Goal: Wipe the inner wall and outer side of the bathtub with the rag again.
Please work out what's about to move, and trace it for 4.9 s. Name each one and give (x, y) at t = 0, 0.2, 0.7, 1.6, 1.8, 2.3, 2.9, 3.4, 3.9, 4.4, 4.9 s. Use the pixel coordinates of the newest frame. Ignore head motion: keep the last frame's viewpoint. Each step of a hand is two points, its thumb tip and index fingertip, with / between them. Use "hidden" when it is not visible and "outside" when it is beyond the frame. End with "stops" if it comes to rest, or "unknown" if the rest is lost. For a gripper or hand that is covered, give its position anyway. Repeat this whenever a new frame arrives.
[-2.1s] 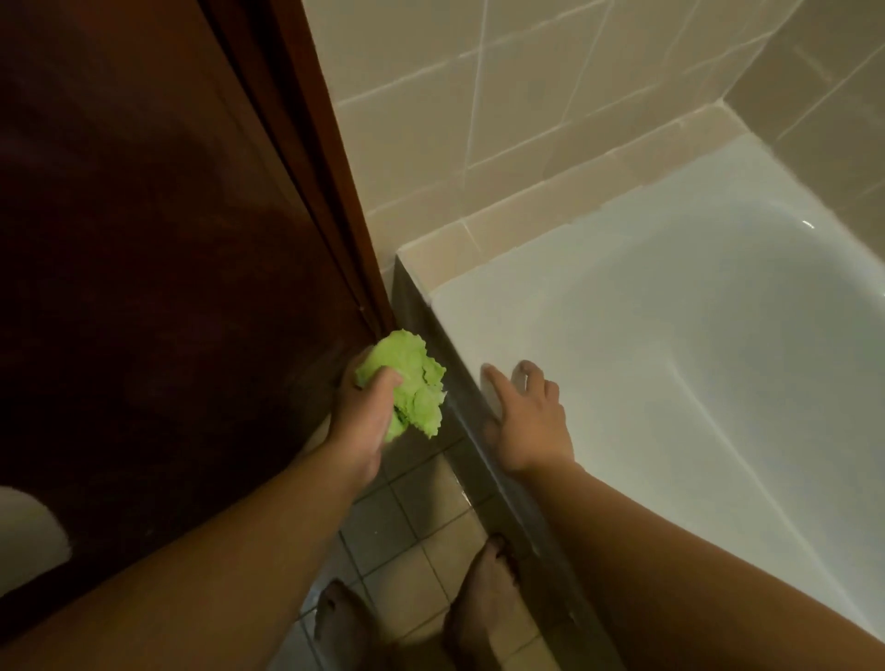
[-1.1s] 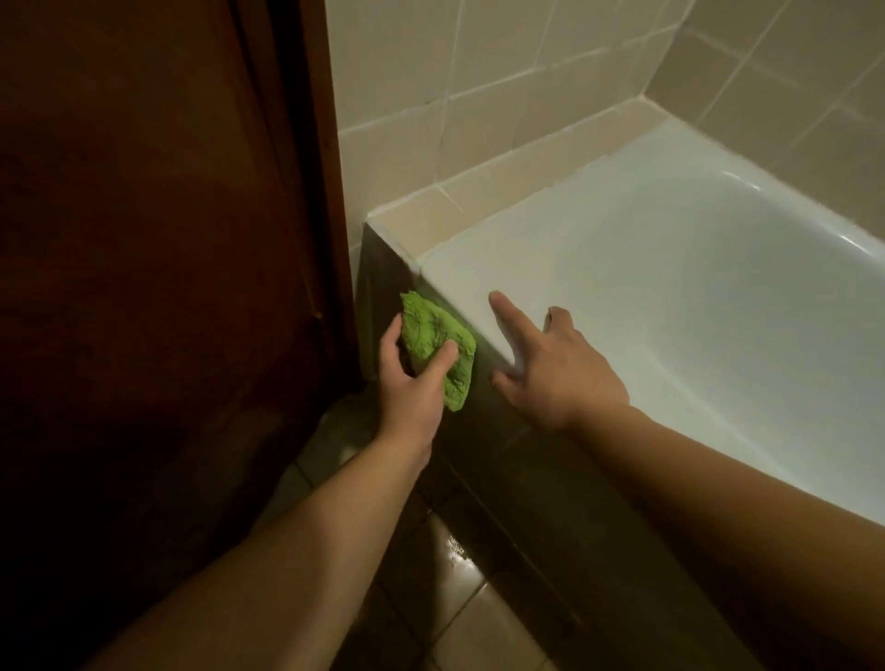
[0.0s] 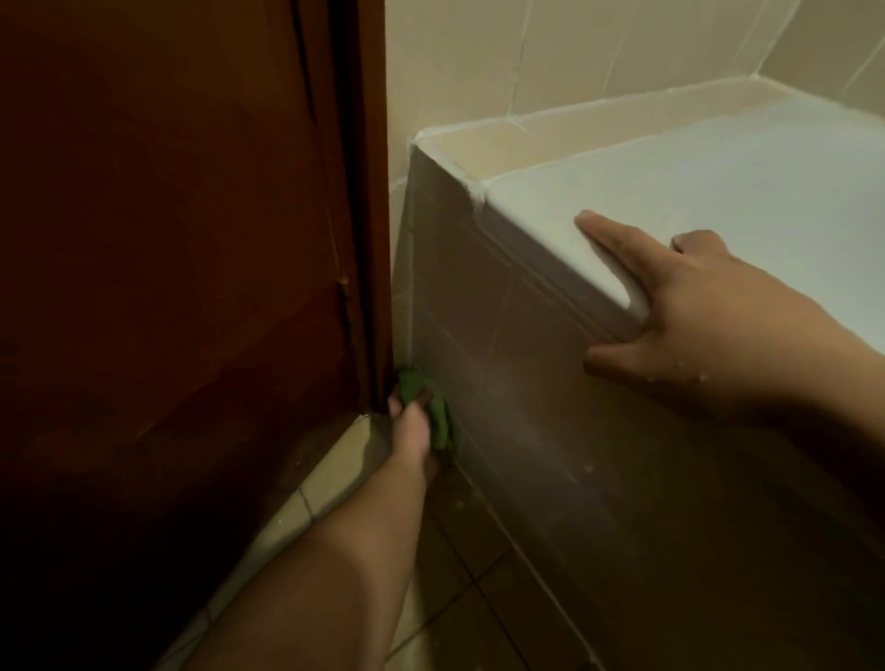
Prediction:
green rag: (426, 403) (430, 306) (432, 414) (462, 454) (474, 435) (500, 377) (496, 510) (603, 391) (508, 475) (504, 518) (709, 459)
left hand: (431, 394)/(407, 385) (449, 308)/(409, 271) (432, 396)/(417, 401) (482, 474)/(446, 469) (478, 424)/(440, 418) (532, 388)/(479, 338) (506, 502)/(488, 506) (642, 416)/(587, 356) (522, 473)/(485, 458) (514, 498)/(481, 490) (760, 496)/(702, 424)
right hand: (576, 353)/(583, 201) (569, 349)/(592, 195) (570, 340)/(595, 200) (652, 424)/(683, 231) (658, 424)/(699, 237) (659, 422)/(697, 235) (698, 437)/(742, 291) (694, 419)/(741, 333) (696, 403)/(734, 325) (693, 405)/(726, 309) (863, 546)/(849, 353)

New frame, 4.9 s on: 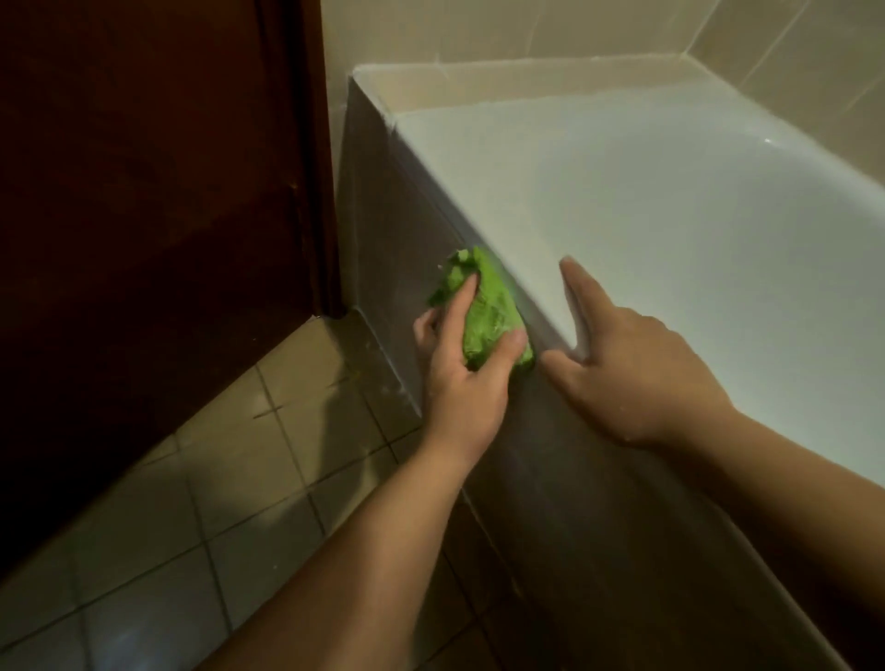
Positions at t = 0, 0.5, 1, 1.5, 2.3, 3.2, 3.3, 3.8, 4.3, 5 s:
green rag: (485, 307) (439, 433) (497, 367) (460, 439) (511, 375) (478, 462) (499, 456) (561, 468) (498, 548) (703, 572)
left hand: (516, 335)/(478, 281) (450, 432)/(440, 422) (540, 389)/(497, 341) (476, 438)/(448, 420) (550, 388)/(494, 336) (485, 466)/(464, 437) (505, 459)/(478, 426) (586, 476)/(540, 430) (509, 541)/(495, 529) (750, 605)/(680, 522)
right hand: (540, 348)/(570, 249) (533, 353)/(567, 243) (538, 345)/(570, 297) (544, 388)/(587, 267) (523, 348)/(564, 251) (568, 310)/(560, 251) (579, 326)/(569, 263) (643, 447)/(647, 353) (634, 445)/(644, 345) (793, 580)/(767, 467)

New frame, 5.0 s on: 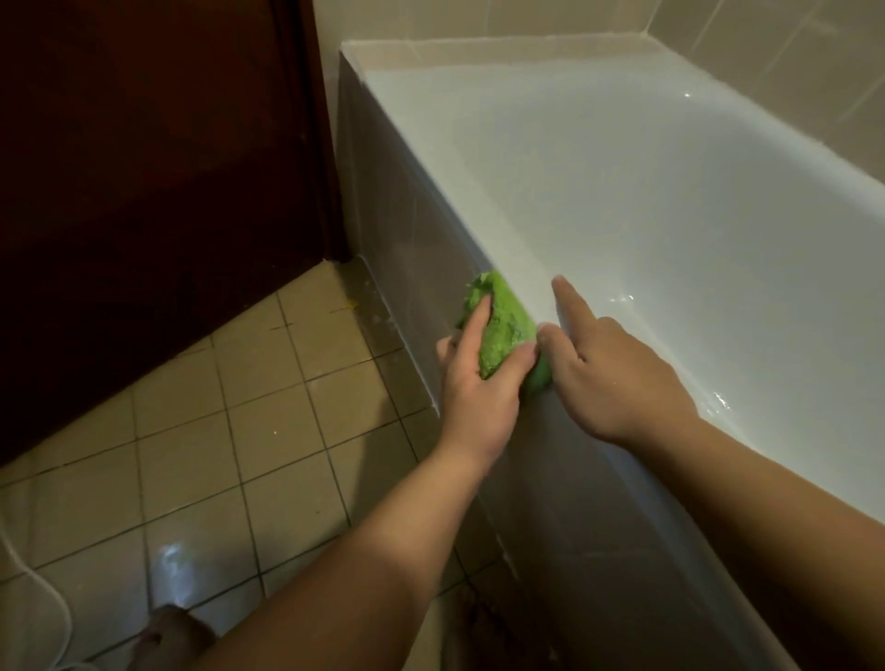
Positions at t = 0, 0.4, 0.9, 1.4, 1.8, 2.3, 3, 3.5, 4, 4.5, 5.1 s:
green rag: (503, 327) (465, 420) (469, 458) (525, 378) (578, 269) (537, 281) (537, 277) (547, 278) (618, 339) (807, 585) outside
left hand: (532, 346)/(491, 295) (479, 427)/(456, 410) (478, 444)/(465, 441) (551, 366)/(506, 332) (608, 312)/(551, 253) (511, 231)/(527, 217) (535, 229)/(517, 244) (533, 235)/(511, 235) (542, 254)/(520, 260) (654, 482)/(686, 458) (695, 590)/(819, 576)
right hand: (547, 317)/(560, 269) (539, 311)/(553, 262) (540, 302)/(550, 258) (615, 352)/(604, 356) (665, 354)/(668, 306) (512, 312)/(560, 234) (509, 311)/(553, 255) (508, 315)/(567, 258) (570, 350)/(656, 332) (718, 543)/(846, 601) outside

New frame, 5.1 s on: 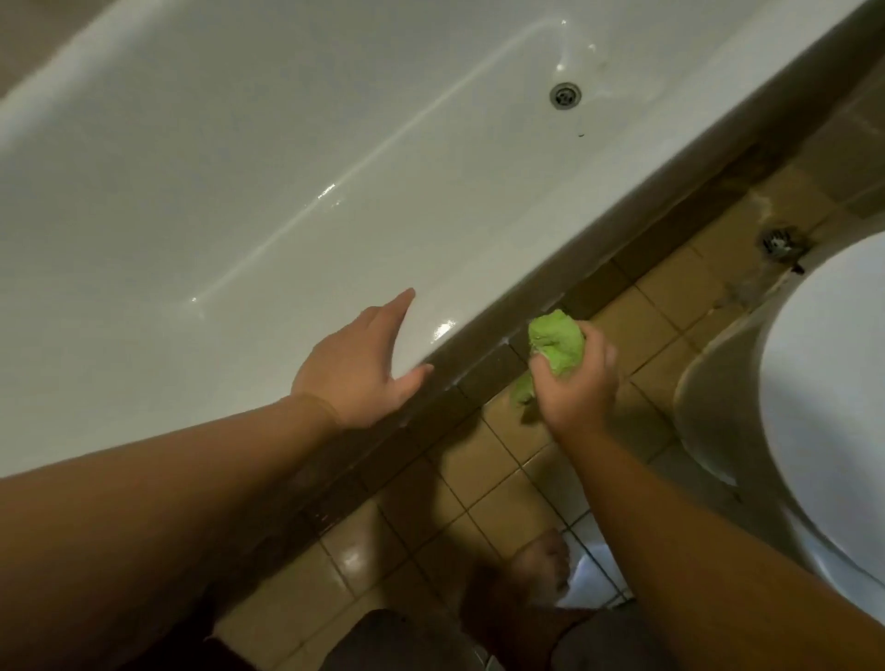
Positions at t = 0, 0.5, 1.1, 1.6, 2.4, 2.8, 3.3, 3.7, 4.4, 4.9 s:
green rag: (553, 346) (503, 363) (523, 361) (510, 348) (503, 335) (491, 356) (558, 283) (541, 318) (618, 234) (562, 294)
left hand: (432, 361)/(407, 281) (461, 338)/(467, 245) (471, 332)/(494, 240) (472, 332)/(498, 240) (485, 317)/(503, 240) (495, 308)/(516, 234) (515, 291)/(542, 221) (528, 280)/(562, 202) (581, 252)/(626, 165) (606, 228)/(658, 149)
right hand: (532, 358)/(566, 327) (524, 337)/(518, 344) (548, 356)/(556, 358) (501, 348)/(508, 351) (492, 336)/(510, 330) (492, 352)/(493, 352) (546, 291)/(576, 279) (535, 307)/(531, 305) (603, 246)/(641, 224) (561, 287)/(564, 283)

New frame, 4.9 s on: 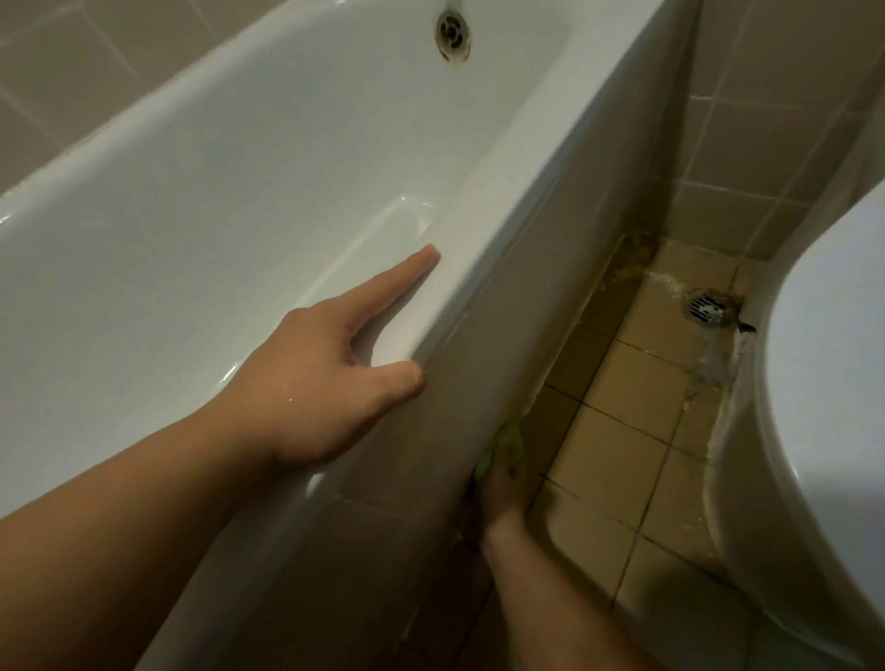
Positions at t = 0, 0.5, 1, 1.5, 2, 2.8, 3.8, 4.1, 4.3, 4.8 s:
green rag: (499, 447) (538, 311) (538, 380) (570, 259) (559, 343) (573, 325) (602, 264) (634, 157) (651, 54) (619, 246)
left hand: (427, 359)/(440, 230) (454, 329)/(484, 195) (485, 283)/(520, 153) (505, 242)/(542, 119) (525, 217)/(562, 95) (569, 158)/(600, 40) (599, 116)/(638, 4) (600, 109)/outside (619, 90)/outside (620, 79)/outside
right hand: (493, 440)/(498, 432) (521, 320)/(546, 301) (533, 375)/(534, 366) (560, 253)/(579, 253) (553, 342)/(556, 332) (566, 323)/(570, 317) (593, 259)/(596, 258) (621, 152)/(638, 153) (621, 75)/(662, 37) (610, 242)/(613, 236)

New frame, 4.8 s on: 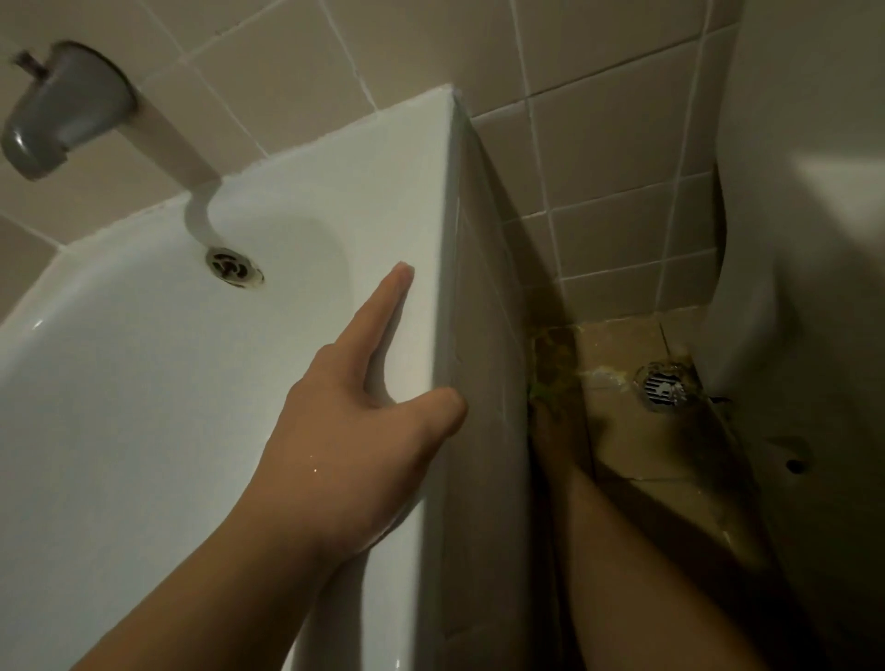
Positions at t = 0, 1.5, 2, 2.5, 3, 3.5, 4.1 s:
green rag: (543, 394) (524, 307) (518, 259) (478, 135) (460, 254) (490, 442) (508, 406)
left hand: (447, 400)/(405, 234) (463, 315)/(436, 164) unknown
right hand: (531, 395)/(529, 383) (569, 329)/(559, 315) (518, 253)/(521, 245) (466, 131)/(486, 111) (415, 294)/(446, 265) (479, 524)/(457, 406) (497, 486)/(484, 359)

